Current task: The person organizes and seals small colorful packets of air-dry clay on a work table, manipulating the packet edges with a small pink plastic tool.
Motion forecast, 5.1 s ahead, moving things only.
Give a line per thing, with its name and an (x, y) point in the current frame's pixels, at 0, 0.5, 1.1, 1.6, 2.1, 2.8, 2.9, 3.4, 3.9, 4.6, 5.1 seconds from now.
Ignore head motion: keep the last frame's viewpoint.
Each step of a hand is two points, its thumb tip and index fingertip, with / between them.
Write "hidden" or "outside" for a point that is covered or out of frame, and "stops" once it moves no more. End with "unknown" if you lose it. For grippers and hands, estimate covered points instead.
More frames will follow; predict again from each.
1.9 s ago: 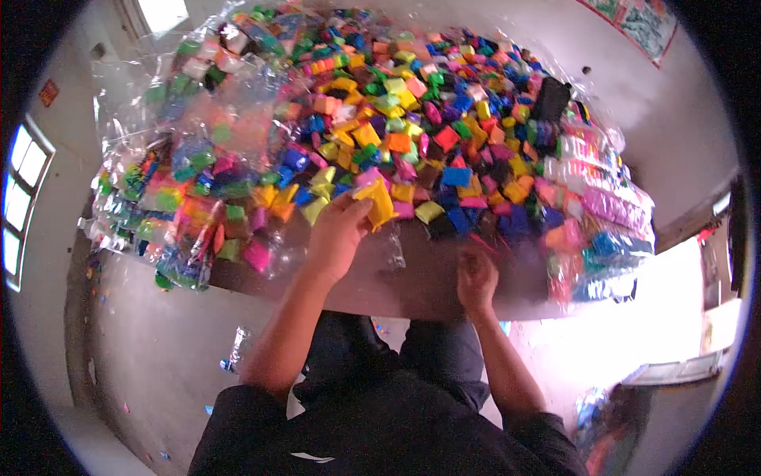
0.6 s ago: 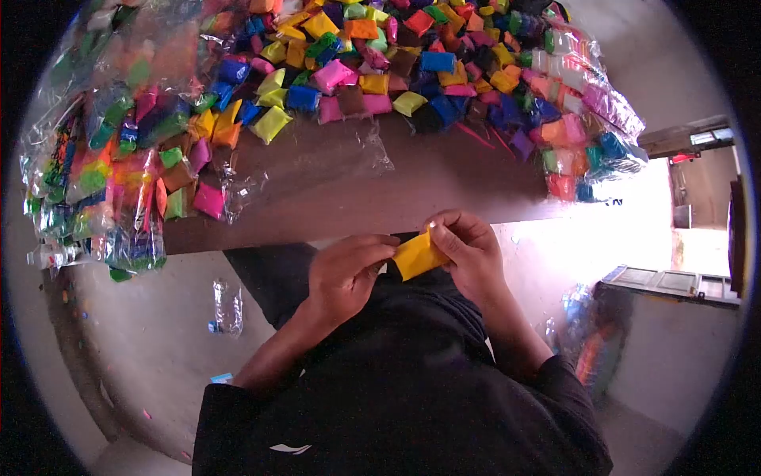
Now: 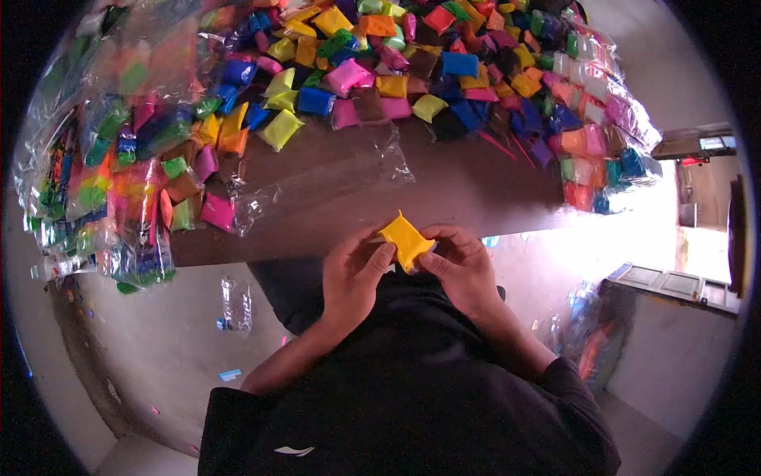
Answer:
yellow clay packet: (405, 242) (474, 237) (484, 197) (417, 226) (352, 207) (362, 205) stops
yellow clay packet: hidden hidden hidden hidden hidden (365, 94) (396, 156) (436, 245) (462, 271) (453, 249) (433, 233)
left hand: (384, 246)/(385, 220) (462, 258)/(449, 246) (437, 232)/(441, 222) (325, 207)/(319, 200) (313, 182)/(307, 187) (344, 110)/(339, 100) (375, 170)/(372, 158) (404, 252)/(411, 250) (438, 280)/(449, 264) (444, 273)/(437, 257) (424, 258)/(420, 250)
right hand: (423, 253)/(423, 240) (477, 256)/(474, 251) (494, 218)/(496, 213) (435, 234)/(437, 228) (375, 222)/(374, 212) (401, 217)/(403, 210) (422, 214)/(423, 187) (457, 261)/(459, 234) (479, 254)/(469, 246) (462, 233)/(453, 229) (448, 253)/(454, 242)

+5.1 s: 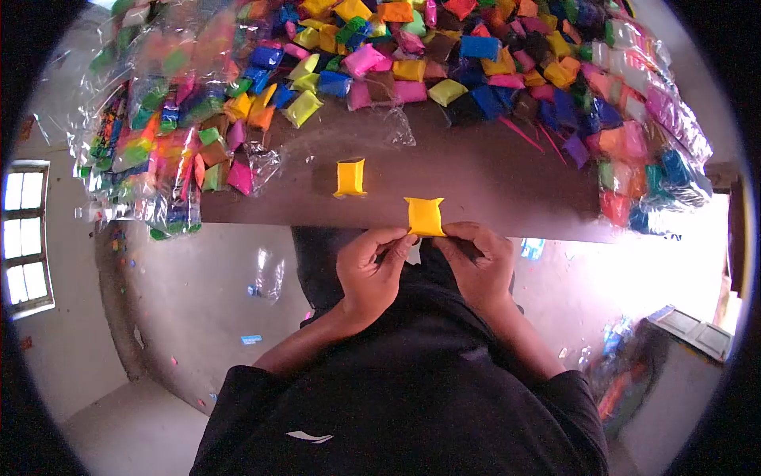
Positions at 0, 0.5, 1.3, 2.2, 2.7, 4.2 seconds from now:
yellow clay packet: (424, 217) (383, 179) (378, 174) stops
yellow clay packet: (316, 4) (316, 4) outside (409, 252) (405, 280) (416, 275)
left hand: (408, 240)/(405, 232) (346, 197)/(338, 180) outside (407, 253)/(409, 253) (407, 268)/(418, 270) (417, 261)/(423, 267)
right hand: (441, 242)/(449, 231) (406, 200)/(406, 183) (428, 196)/(424, 189) (426, 256)/(427, 234) (420, 281)/(418, 268) (430, 270)/(432, 265)

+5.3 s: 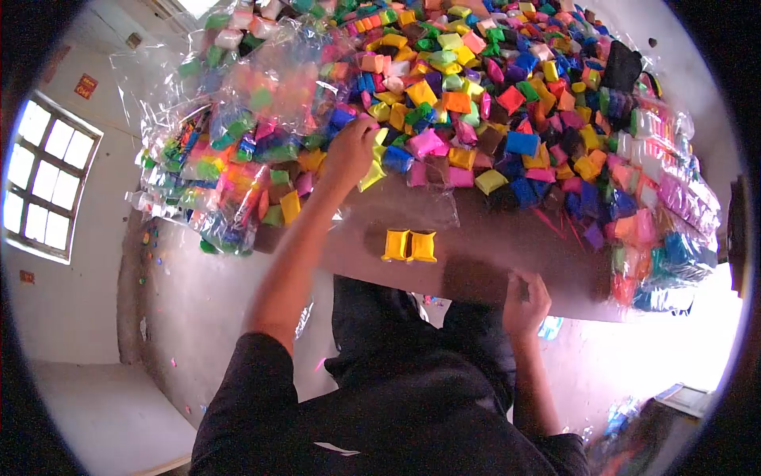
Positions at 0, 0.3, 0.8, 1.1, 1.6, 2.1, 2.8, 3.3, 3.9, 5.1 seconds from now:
yellow clay packet: (397, 115) (401, 112) (439, 205) (461, 277) (457, 288) (460, 317) (469, 325) (464, 327) (465, 316) (451, 303)
left hand: (377, 134)/(374, 124) (400, 115)/(404, 100) (433, 199)/(423, 189) (454, 265)/(448, 256) (457, 290)/(461, 277) (458, 315)/(458, 302) (470, 315)/(477, 309) (467, 317)/(460, 315) (470, 308)/(461, 310) (447, 292)/(458, 294)
right hand: (514, 277)/(517, 272) (508, 282)/(510, 277) (492, 284)/(495, 276) (466, 297)/(478, 272) (471, 305)/(476, 287) (479, 307)/(487, 295) (518, 306)/(508, 298) (474, 330)/(477, 327) (477, 314)/(478, 310) (456, 313)/(456, 307)

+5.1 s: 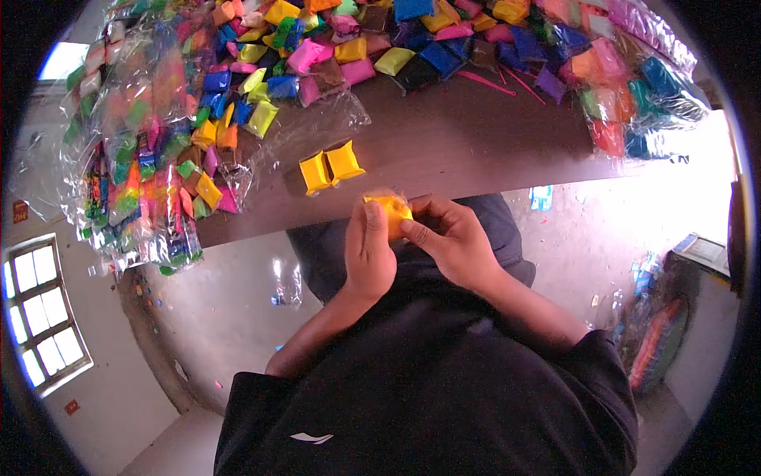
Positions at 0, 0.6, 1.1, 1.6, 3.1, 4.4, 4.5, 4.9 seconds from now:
yellow clay packet: (390, 215) (398, 220) (405, 232) (409, 224) (410, 233) stops
left hand: (376, 205)/(395, 201) (396, 210)/(399, 200) (392, 213)/(398, 206) (403, 212)/(416, 219) (408, 218)/(403, 222) (392, 205)/(405, 222) (394, 203)/(407, 224) (397, 200)/(410, 222)
right hand: (402, 225)/(402, 217) (414, 220)/(415, 215) (409, 226)/(407, 212) (422, 215)/(424, 215) (420, 219)/(415, 217) (425, 234)/(423, 214) (427, 241)/(423, 218) (425, 249)/(423, 221)

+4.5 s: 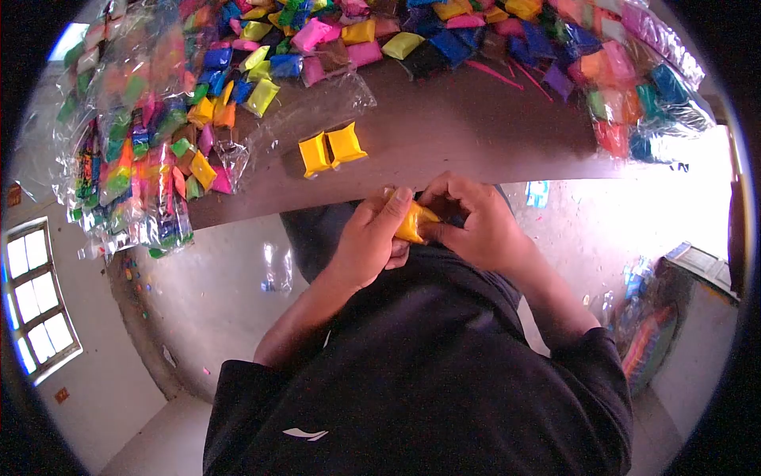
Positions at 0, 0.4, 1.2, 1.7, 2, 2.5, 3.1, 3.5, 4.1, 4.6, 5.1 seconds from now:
yellow clay packet: (414, 221) (416, 222) (410, 208) (411, 204) (414, 209) (403, 199) (403, 205) (406, 212) (396, 197) stops
left hand: (399, 187)/(410, 210) (402, 184)/(413, 208) (389, 181)/(409, 206) (390, 177)/(408, 201) (397, 182)/(413, 208) (393, 190)/(412, 194) (388, 189)/(403, 199) (402, 200)/(413, 212) (392, 189)/(405, 186) (391, 197)/(404, 191) (386, 197)/(399, 186)
right hand: (430, 228)/(427, 204) (428, 236)/(428, 207) (427, 212)/(429, 201) (428, 204)/(430, 191) (424, 215)/(428, 198) (428, 200)/(426, 189) (426, 210)/(422, 195) (426, 222)/(429, 217) (422, 206)/(423, 192) (424, 206)/(423, 196) (417, 222)/(415, 207)

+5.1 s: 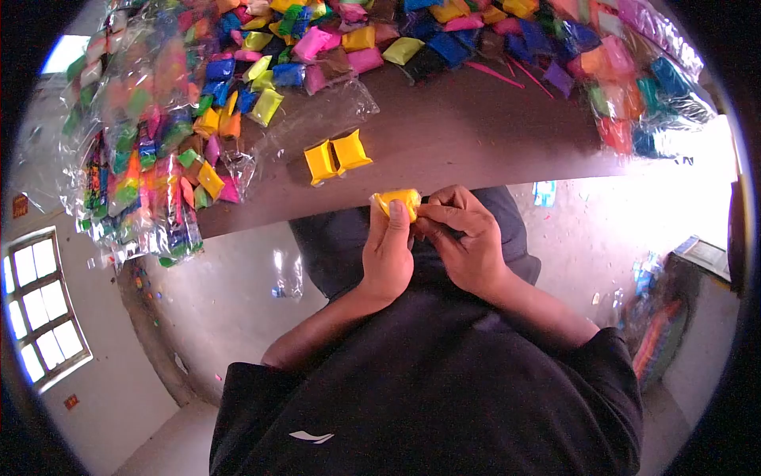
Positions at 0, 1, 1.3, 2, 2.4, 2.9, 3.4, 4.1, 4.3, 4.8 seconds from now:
yellow clay packet: (400, 205) (406, 208) (413, 207) (419, 209) (420, 214) (402, 214) (408, 218) stops
left hand: (391, 203)/(404, 192) (399, 202)/(404, 194) (411, 210)/(407, 198) (403, 206)/(413, 203) (409, 206)/(416, 202) (388, 203)/(396, 199) (405, 216)/(403, 204) (404, 220)/(394, 210) (397, 214)/(392, 206) (394, 207)/(403, 204)
right hand: (423, 227)/(420, 212) (435, 201)/(434, 199) (426, 211)/(424, 199) (424, 213)/(427, 190) (423, 212)/(428, 205) (488, 159)/(496, 176) (432, 195)/(439, 194) (432, 198)/(435, 194) (443, 183)/(444, 179) (421, 203)/(414, 184)

